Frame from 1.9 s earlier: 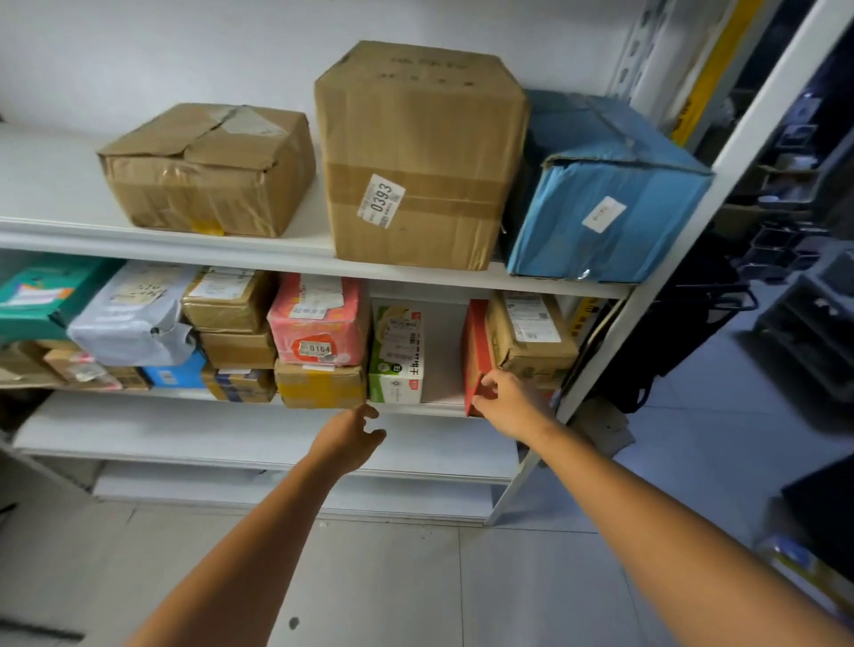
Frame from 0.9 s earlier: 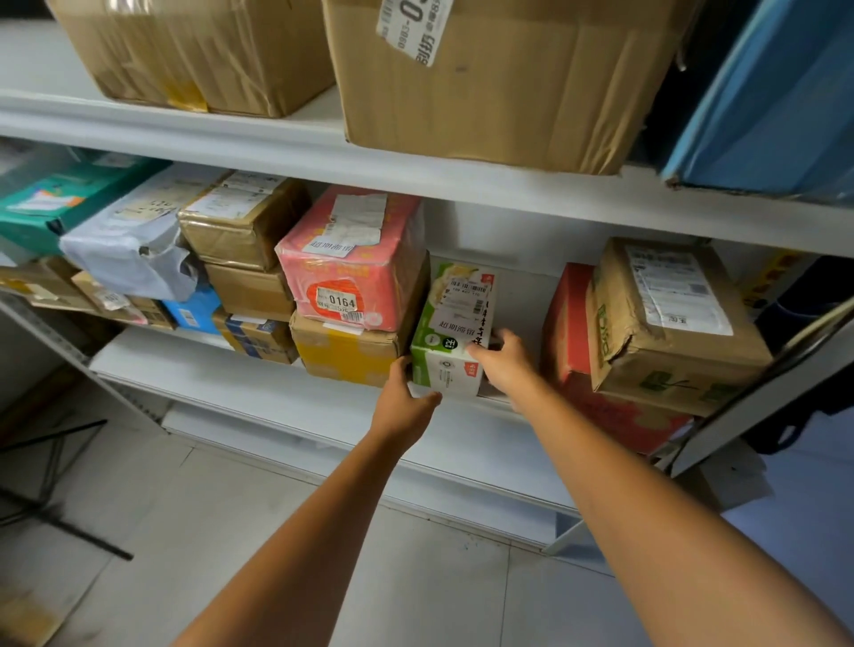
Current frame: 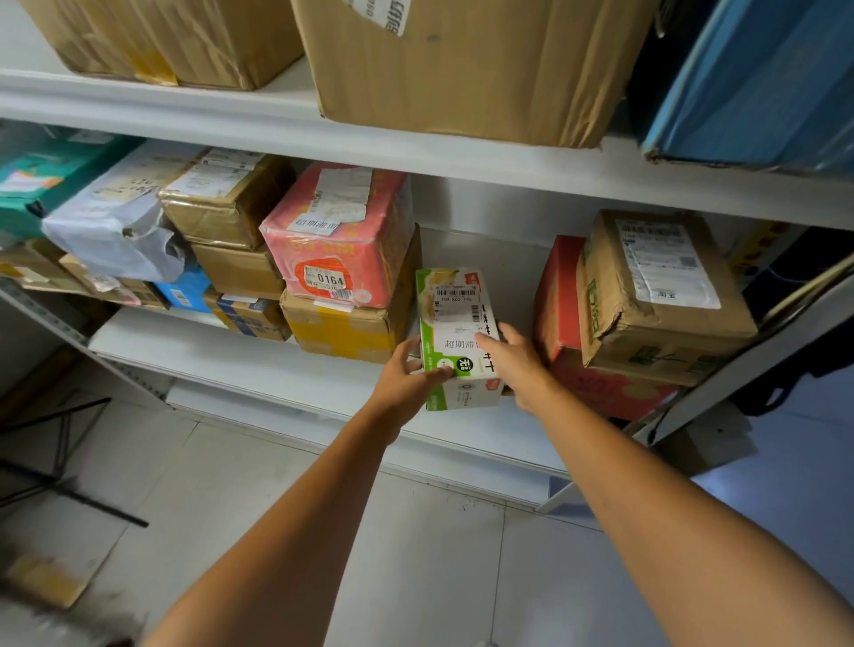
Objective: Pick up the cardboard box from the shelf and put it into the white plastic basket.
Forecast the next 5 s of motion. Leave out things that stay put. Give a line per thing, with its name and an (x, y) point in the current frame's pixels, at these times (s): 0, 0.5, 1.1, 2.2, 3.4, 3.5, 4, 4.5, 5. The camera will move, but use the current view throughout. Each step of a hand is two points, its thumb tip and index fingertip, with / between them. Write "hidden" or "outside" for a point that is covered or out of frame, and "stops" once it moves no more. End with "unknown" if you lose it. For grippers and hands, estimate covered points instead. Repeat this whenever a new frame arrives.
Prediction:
green and white biscuit box: (458, 336) (440, 399) (90, 426) hidden hidden hidden hidden hidden hidden
left hand: (451, 374)/(427, 341) (424, 445)/(407, 392) (78, 484)/(85, 404) unknown
right hand: (478, 336)/(479, 326) (471, 408)/(496, 370) (185, 447)/(240, 352) outside unknown

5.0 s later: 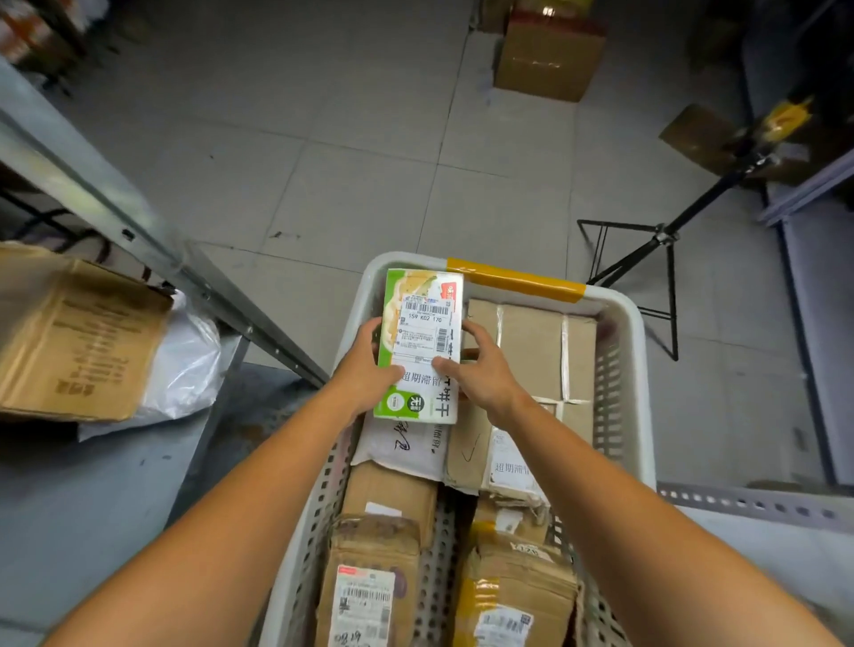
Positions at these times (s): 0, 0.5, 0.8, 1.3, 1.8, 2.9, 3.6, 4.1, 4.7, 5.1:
left hand: (401, 369)/(381, 316) (392, 363)/(380, 317) (372, 346)/(363, 315) (436, 374)/(446, 316) unknown
right hand: (436, 362)/(454, 323) (431, 363)/(454, 324) (449, 359)/(468, 335) (631, 444)/(661, 394) unknown

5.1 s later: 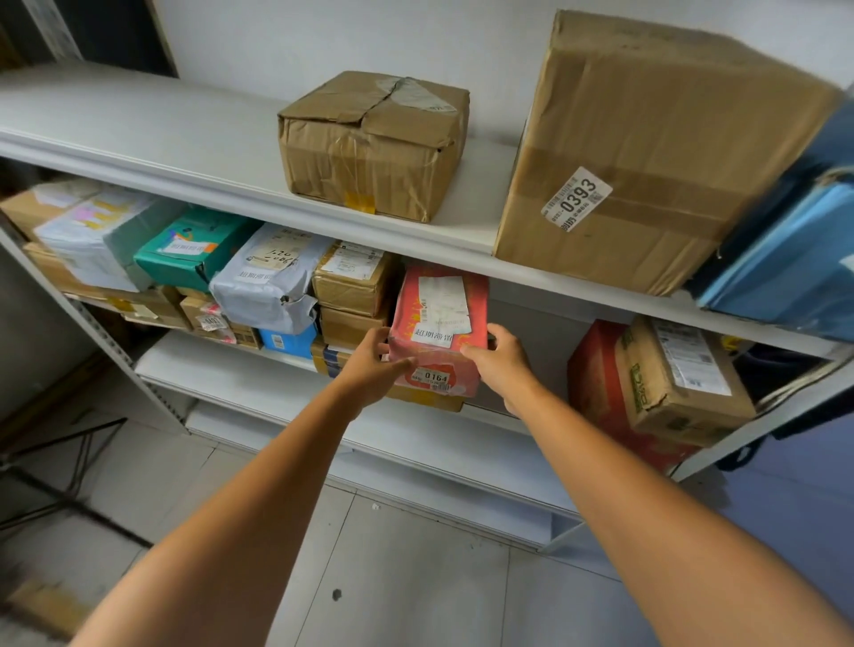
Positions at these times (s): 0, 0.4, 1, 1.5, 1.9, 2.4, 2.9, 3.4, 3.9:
pink box with white labels: (440, 328) (442, 329) (440, 329) (442, 330) (436, 371) (256, 425) outside outside hidden
left hand: (416, 361)/(399, 335) (420, 342)/(401, 319) (421, 331)/(403, 303) (420, 338)/(402, 310) (417, 394)/(390, 357) (213, 455)/(176, 416) outside outside unknown
right hand: (463, 344)/(472, 327) (464, 335)/(477, 323) (459, 325)/(484, 309) (460, 339)/(487, 312) (461, 379)/(485, 340) (287, 428)/(296, 371) outside outside unknown

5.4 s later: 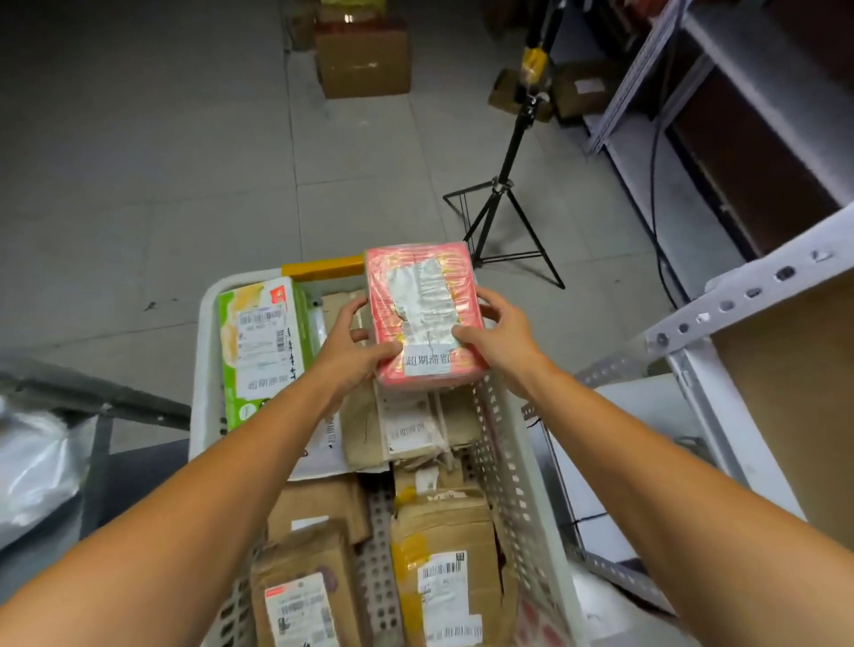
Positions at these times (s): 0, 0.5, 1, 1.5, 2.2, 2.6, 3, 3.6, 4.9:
left hand: (400, 349)/(370, 297) (396, 341)/(366, 294) (372, 355)/(371, 315) (493, 425)/(508, 352) unknown
right hand: (454, 331)/(468, 288) (454, 321)/(461, 289) (480, 338)/(498, 310) (771, 552)/(791, 475) unknown

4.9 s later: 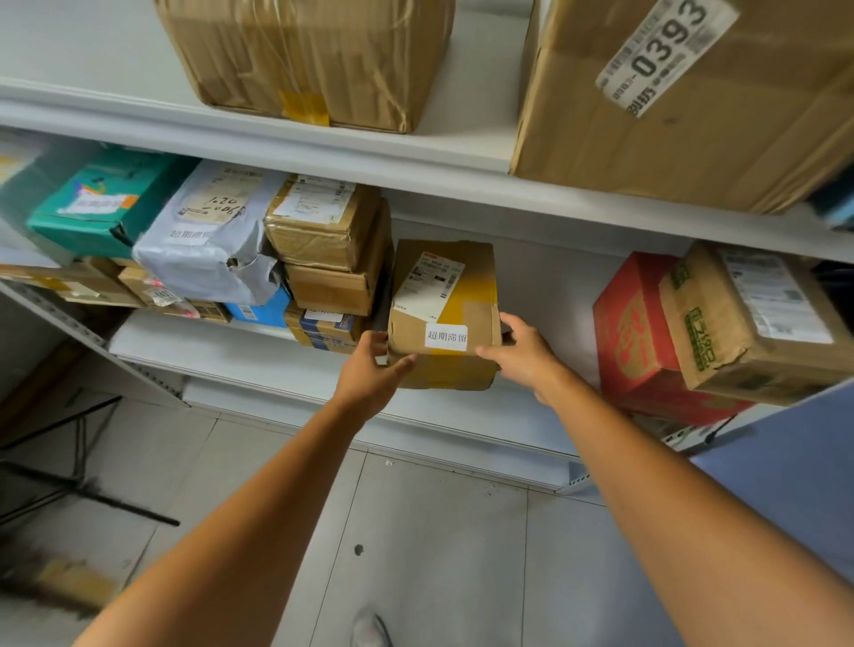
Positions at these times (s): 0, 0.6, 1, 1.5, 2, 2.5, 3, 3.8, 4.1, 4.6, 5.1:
brown cardboard box with yellow tape: (444, 313) (451, 320) (449, 318) (450, 351) (427, 437) (127, 544) outside hidden hidden hidden hidden
left hand: (417, 353)/(392, 333) (426, 333)/(398, 313) (427, 324)/(401, 309) (423, 362)/(398, 330) (401, 449)/(363, 408) (57, 602)/outside outside unknown
right hand: (474, 349)/(494, 314) (470, 328)/(497, 303) (465, 321)/(486, 294) (471, 364)/(503, 330) (458, 436)/(480, 384) (170, 527)/(214, 413) outside unknown

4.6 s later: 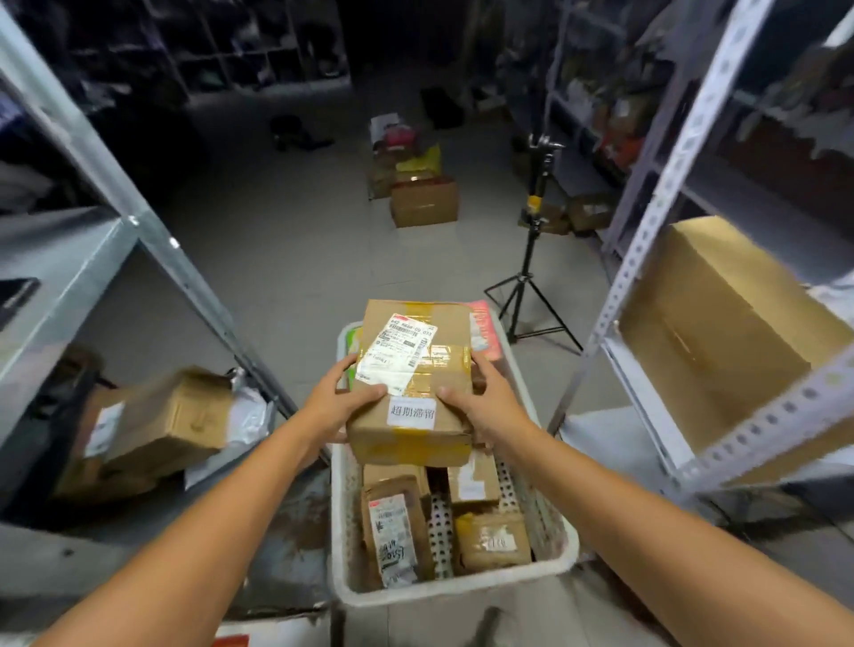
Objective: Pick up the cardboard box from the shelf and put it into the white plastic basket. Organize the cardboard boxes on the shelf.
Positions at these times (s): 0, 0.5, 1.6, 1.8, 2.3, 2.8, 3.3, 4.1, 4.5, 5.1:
brown cardboard box with yellow tape: (412, 380) (370, 334) (373, 337) (370, 336) (379, 336) (379, 336) (379, 336) hidden hidden hidden
left hand: (385, 389)/(360, 356) (348, 337)/(327, 320) (349, 349)/(334, 336) (342, 347)/(332, 336) (354, 324)/(353, 310) (470, 332)/(473, 307) outside unknown
right hand: (438, 390)/(462, 347) (385, 333)/(404, 304) (388, 337)/(406, 318) (397, 334)/(410, 323) (440, 323)/(455, 307) (634, 384)/(659, 355) outside unknown

